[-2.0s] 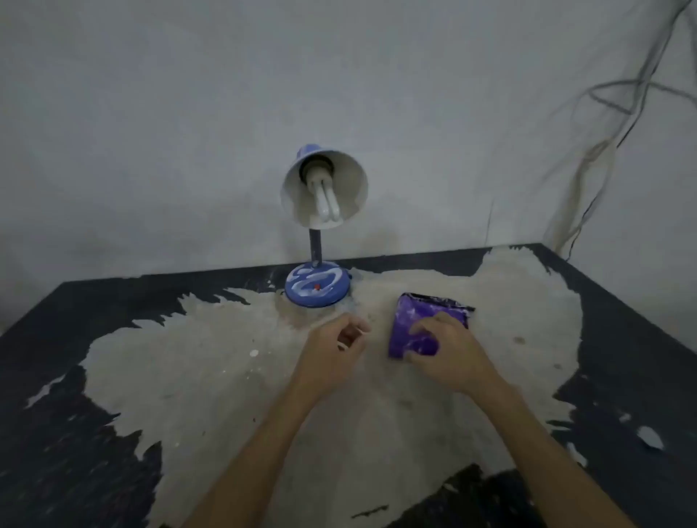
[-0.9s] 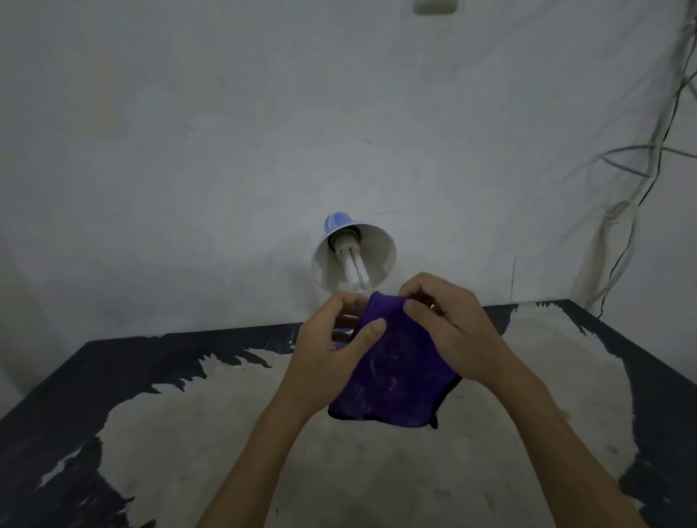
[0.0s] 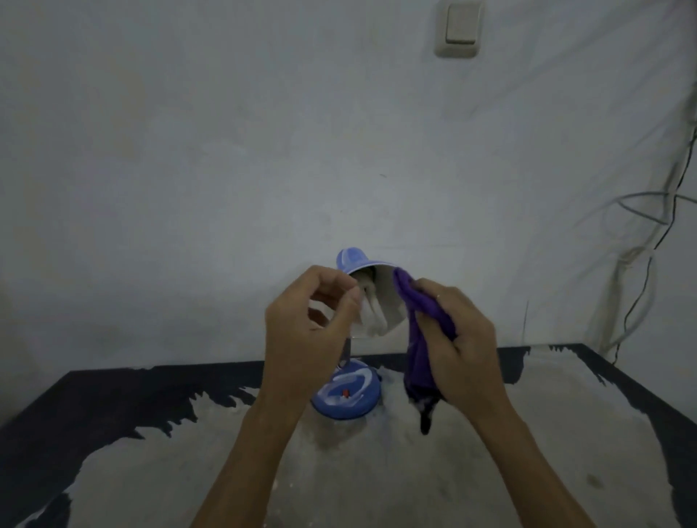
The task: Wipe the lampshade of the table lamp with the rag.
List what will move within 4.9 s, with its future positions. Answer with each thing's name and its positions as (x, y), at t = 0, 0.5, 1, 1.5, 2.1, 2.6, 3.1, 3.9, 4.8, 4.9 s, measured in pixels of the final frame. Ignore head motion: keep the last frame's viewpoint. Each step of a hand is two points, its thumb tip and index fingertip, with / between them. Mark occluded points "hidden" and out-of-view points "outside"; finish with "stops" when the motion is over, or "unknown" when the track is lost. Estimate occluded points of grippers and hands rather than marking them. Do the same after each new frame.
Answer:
purple rag: (423, 343) (417, 295) (408, 326) (412, 326) (411, 377) (406, 355) (410, 377) (376, 372) (392, 364) (390, 378)
blue table lamp with shade: (368, 305) (362, 304) (356, 312) stops
left hand: (352, 289)/(352, 291) (325, 295)/(325, 286) (310, 310)/(314, 305) (309, 313)/(313, 305) stops
right hand: (423, 308)/(413, 278) (418, 285)/(411, 251) (402, 309)/(401, 283) (418, 299)/(404, 283) (407, 323)/(404, 348) (414, 313)/(392, 321) (408, 325)/(390, 335) (395, 310)/(368, 317) (403, 301)/(379, 295) (400, 310)/(373, 322)

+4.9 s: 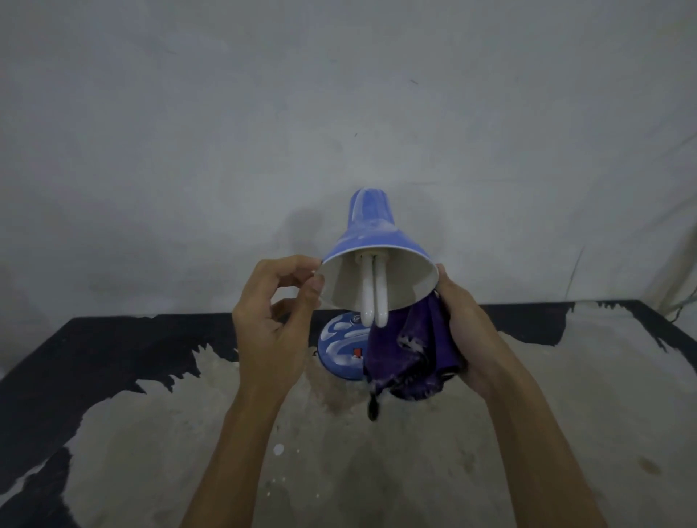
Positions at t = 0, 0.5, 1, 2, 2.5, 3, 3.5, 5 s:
purple rag: (412, 348) (444, 299) (437, 271) (434, 282) (396, 313) (313, 291) (298, 306) (283, 272)
blue table lamp with shade: (374, 266) (376, 263) (370, 263) (368, 263) (359, 264) (358, 249) (358, 249) (371, 261)
left hand: (312, 274)/(313, 265) (316, 274)/(318, 266) (312, 274)/(312, 269) (313, 276)/(313, 273) (311, 269)/(312, 263) (340, 284)/(316, 218) (278, 265)/(276, 214) (288, 279)/(290, 208)
right hand: (429, 265)/(393, 280) (450, 242)/(434, 231) (420, 225)/(391, 212) (402, 205)/(374, 206) (380, 220)/(353, 226) (343, 227)/(328, 207) (349, 248)/(327, 227) (413, 257)/(407, 238)

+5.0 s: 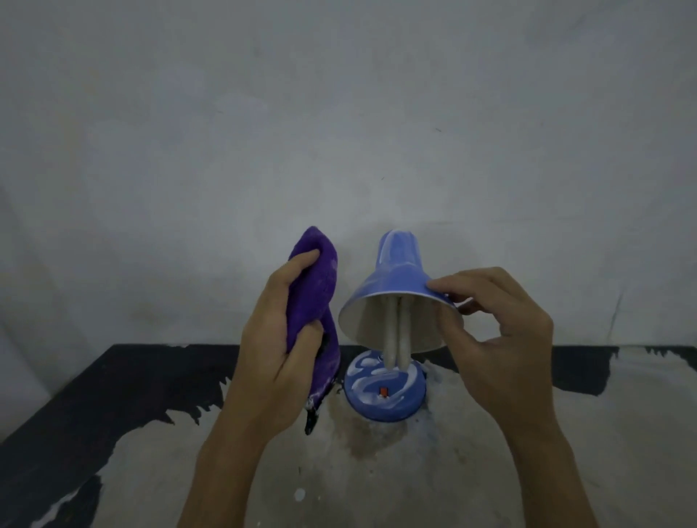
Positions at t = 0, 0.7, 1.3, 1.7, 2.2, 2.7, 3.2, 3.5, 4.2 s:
purple rag: (313, 316) (338, 315) (341, 311) (334, 364) (316, 358) (370, 392) (364, 354) (376, 369) (355, 403)
blue table lamp with shade: (397, 305) (400, 306) (400, 305) (399, 306) (399, 307) (415, 309) (418, 309) (422, 309) (412, 313)
left hand: (317, 322)/(321, 255) (356, 303)/(379, 256) (352, 302)/(380, 253) (334, 333)/(359, 288) (313, 325)/(334, 290) (371, 350)/(387, 359) (354, 328)/(368, 287) (369, 339)/(393, 309) (367, 364)/(365, 374)
right hand: (440, 303)/(434, 283) (433, 301)/(434, 282) (436, 301)/(434, 284) (436, 299)/(432, 288) (447, 297)/(443, 288) (470, 297)/(469, 286) (476, 297)/(475, 283) (478, 302)/(474, 289) (468, 304)/(464, 291)

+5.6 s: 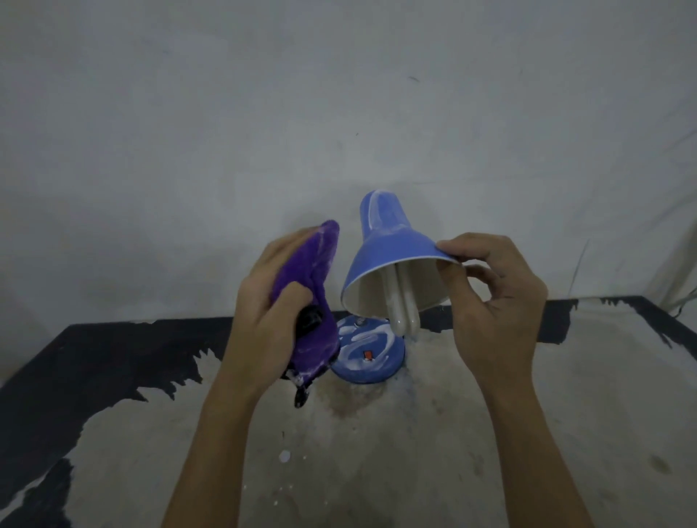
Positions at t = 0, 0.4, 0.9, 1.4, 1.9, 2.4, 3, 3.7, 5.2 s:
purple rag: (310, 305) (310, 346) (356, 264) (359, 240) (325, 250) (340, 292) (348, 295) (372, 272) (375, 246)
blue table lamp with shade: (394, 269) (397, 270) (410, 270) (416, 267) (410, 267) (408, 268) (403, 271) (410, 268) (438, 273)
left hand: (307, 291)/(331, 243) (322, 316)/(354, 288) (346, 269)/(393, 228) (352, 246)/(382, 195) (315, 228)/(335, 179) (336, 263)/(356, 223) (334, 288)/(364, 235) (364, 266)/(377, 219) (363, 228)/(391, 178)
right hand: (449, 259)/(445, 244) (449, 263)/(444, 248) (454, 262)/(451, 248) (457, 262)/(457, 245) (450, 261)/(450, 246) (451, 262)/(449, 248) (459, 268)/(457, 255) (478, 266)/(477, 253) (498, 272)/(500, 259)

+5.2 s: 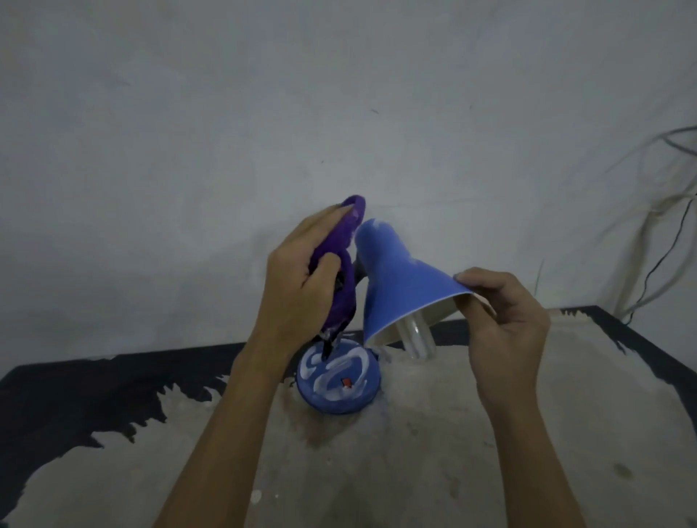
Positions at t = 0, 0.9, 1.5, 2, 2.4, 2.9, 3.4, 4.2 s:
purple rag: (340, 272) (360, 233) (295, 258) (235, 264) (212, 296) (316, 257) (392, 283) (380, 307)
blue table lamp with shade: (401, 297) (391, 297) (380, 299) (310, 305) (293, 309) (294, 360) (294, 360) (303, 311)
left hand: (327, 255)/(352, 206) (342, 237)/(374, 219) (291, 218)/(320, 185) (226, 225)/(258, 182) (204, 246)/(240, 207) (318, 191)/(322, 147) (370, 230)/(372, 196) (295, 322)/(295, 287)
right hand: (459, 293)/(459, 281) (444, 290)/(437, 280) (423, 291)/(420, 271) (345, 299)/(349, 285) (320, 309)/(328, 297) (348, 202)/(349, 171) (420, 240)/(407, 193) (383, 285)/(361, 237)

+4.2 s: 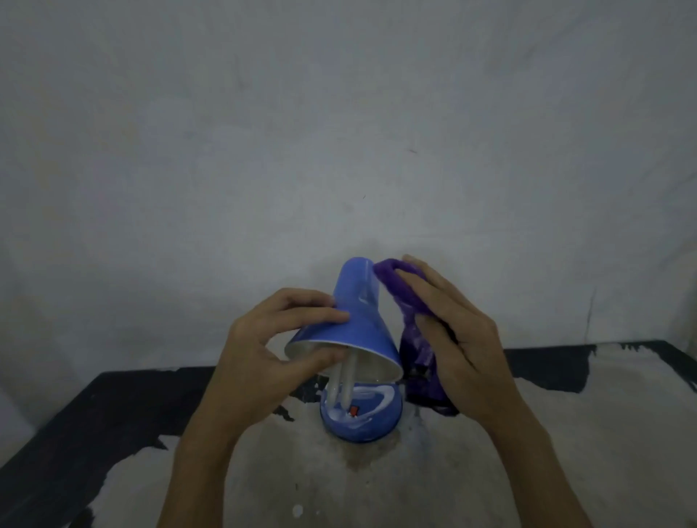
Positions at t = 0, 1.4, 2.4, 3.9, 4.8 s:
purple rag: (417, 332) (388, 319) (410, 308) (396, 285) (392, 297)
blue table lamp with shade: (350, 332) (350, 328) (342, 329) (334, 331) (336, 325)
left hand: (340, 343)/(341, 312) (317, 333)/(311, 309) (314, 339)/(309, 309) (310, 336)/(316, 310) (302, 316)/(310, 298)
right hand: (420, 312)/(400, 268) (396, 308)/(366, 287) (420, 306)/(400, 271) (410, 275)/(391, 247) (403, 292)/(381, 269)

